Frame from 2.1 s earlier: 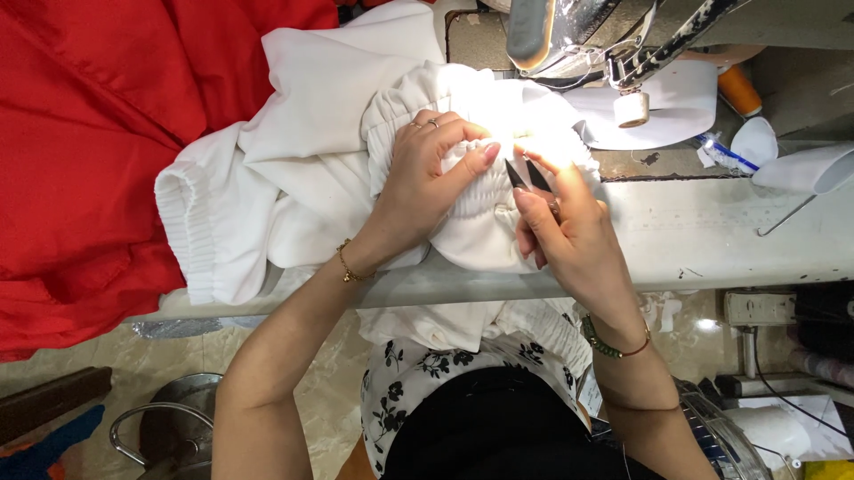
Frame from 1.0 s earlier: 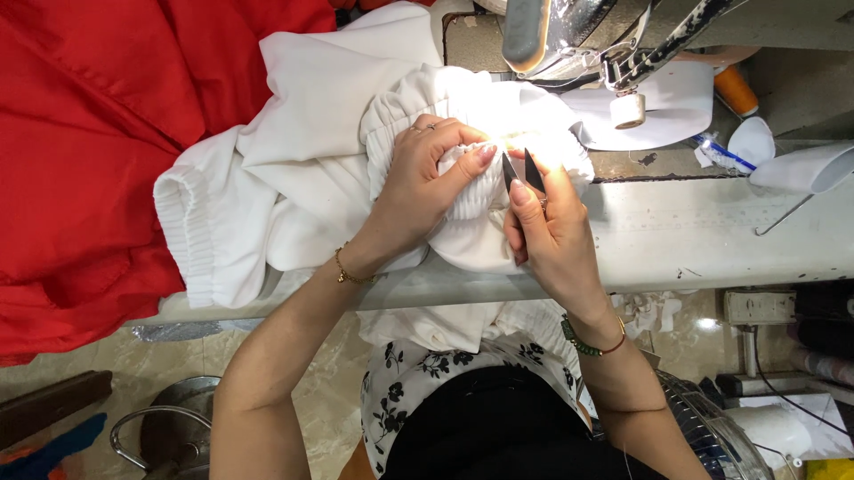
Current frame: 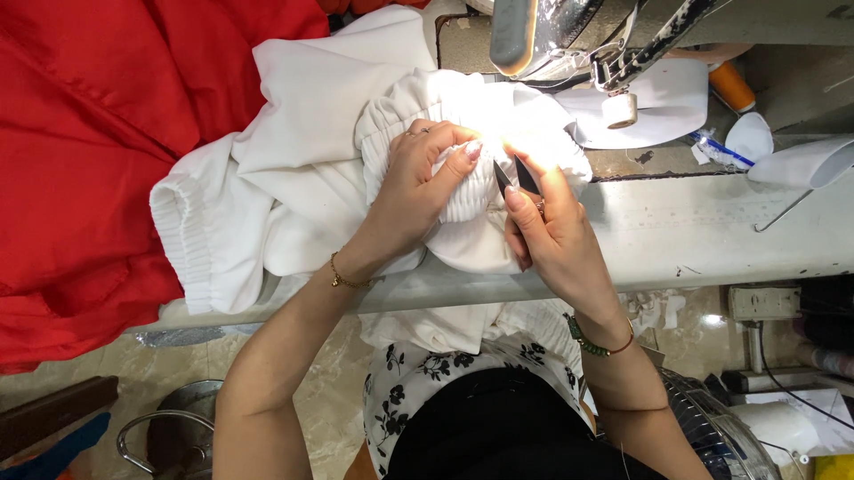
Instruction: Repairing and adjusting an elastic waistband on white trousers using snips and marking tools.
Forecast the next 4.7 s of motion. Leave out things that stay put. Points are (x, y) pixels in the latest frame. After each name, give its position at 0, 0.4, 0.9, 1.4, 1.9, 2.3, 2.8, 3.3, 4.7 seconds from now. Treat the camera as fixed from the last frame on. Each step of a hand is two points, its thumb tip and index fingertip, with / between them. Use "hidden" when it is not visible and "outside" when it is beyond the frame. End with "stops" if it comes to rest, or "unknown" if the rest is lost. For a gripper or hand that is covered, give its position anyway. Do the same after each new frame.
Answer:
black thread snips: (524, 189) (527, 191) (528, 191) (530, 187) (537, 189) (543, 189) (526, 194) stops
left hand: (474, 155)/(479, 152) (477, 157)/(481, 156) (488, 168)/(485, 157) (485, 168)/(488, 158) (485, 172)/(485, 157) (484, 165)/(487, 159) (484, 161)/(489, 162) (484, 162)/(486, 164) (487, 168)/(488, 164)
right hand: (512, 192)/(505, 150) (514, 192)/(505, 152) (517, 189)/(506, 155) (522, 186)/(506, 164) (533, 181)/(514, 191) (540, 182)/(518, 169) (518, 198)/(508, 156) stops

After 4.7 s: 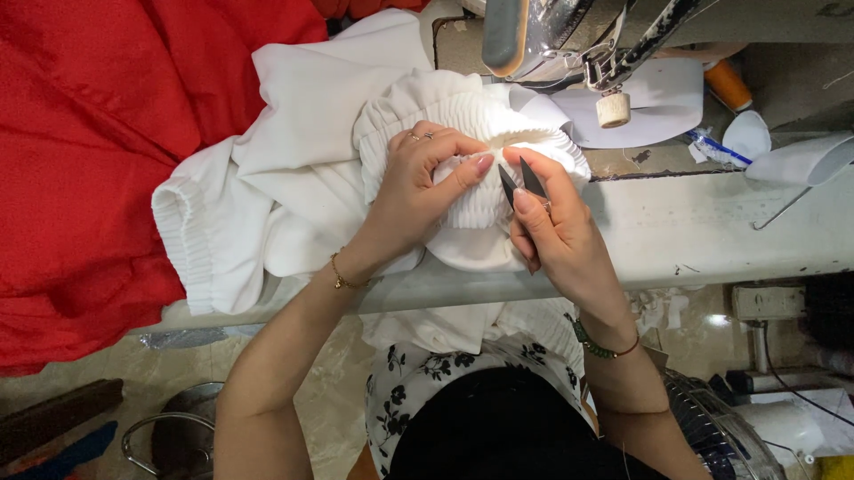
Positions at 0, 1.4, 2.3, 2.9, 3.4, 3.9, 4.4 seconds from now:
black thread snips: (528, 193) (545, 159) (531, 181) (576, 154) (530, 203) (529, 201) (526, 198)
right hand: (520, 195)/(506, 158) (528, 167)/(523, 175) (510, 192)/(530, 179) (566, 169)/(555, 188) (528, 206)/(520, 165) (517, 206)/(511, 162) (519, 199)/(507, 166)

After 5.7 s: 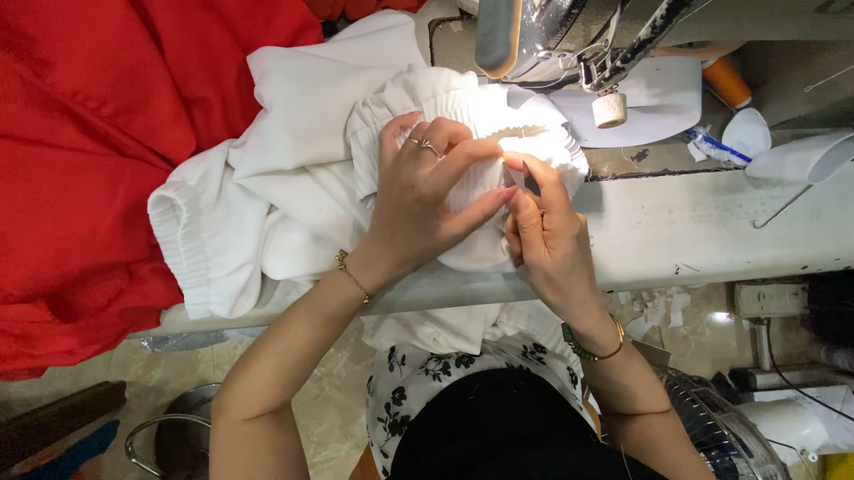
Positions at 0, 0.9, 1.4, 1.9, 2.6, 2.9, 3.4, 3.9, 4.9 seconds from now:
black thread snips: (527, 193) (520, 198) (520, 197) (521, 196) (520, 193) (526, 190) (548, 194) (526, 182) (527, 184)
left hand: (501, 187)/(489, 149) (483, 177)/(487, 161) (483, 177)/(485, 163) (484, 178)/(487, 163) (490, 177)/(485, 165) stops
right hand: (515, 195)/(510, 157) (517, 200)/(503, 155) (516, 198)/(501, 155) (518, 198)/(504, 154) (517, 190)/(507, 156) (530, 184)/(505, 161) (549, 198)/(535, 182) (505, 193)/(533, 180) (510, 189)/(529, 185)

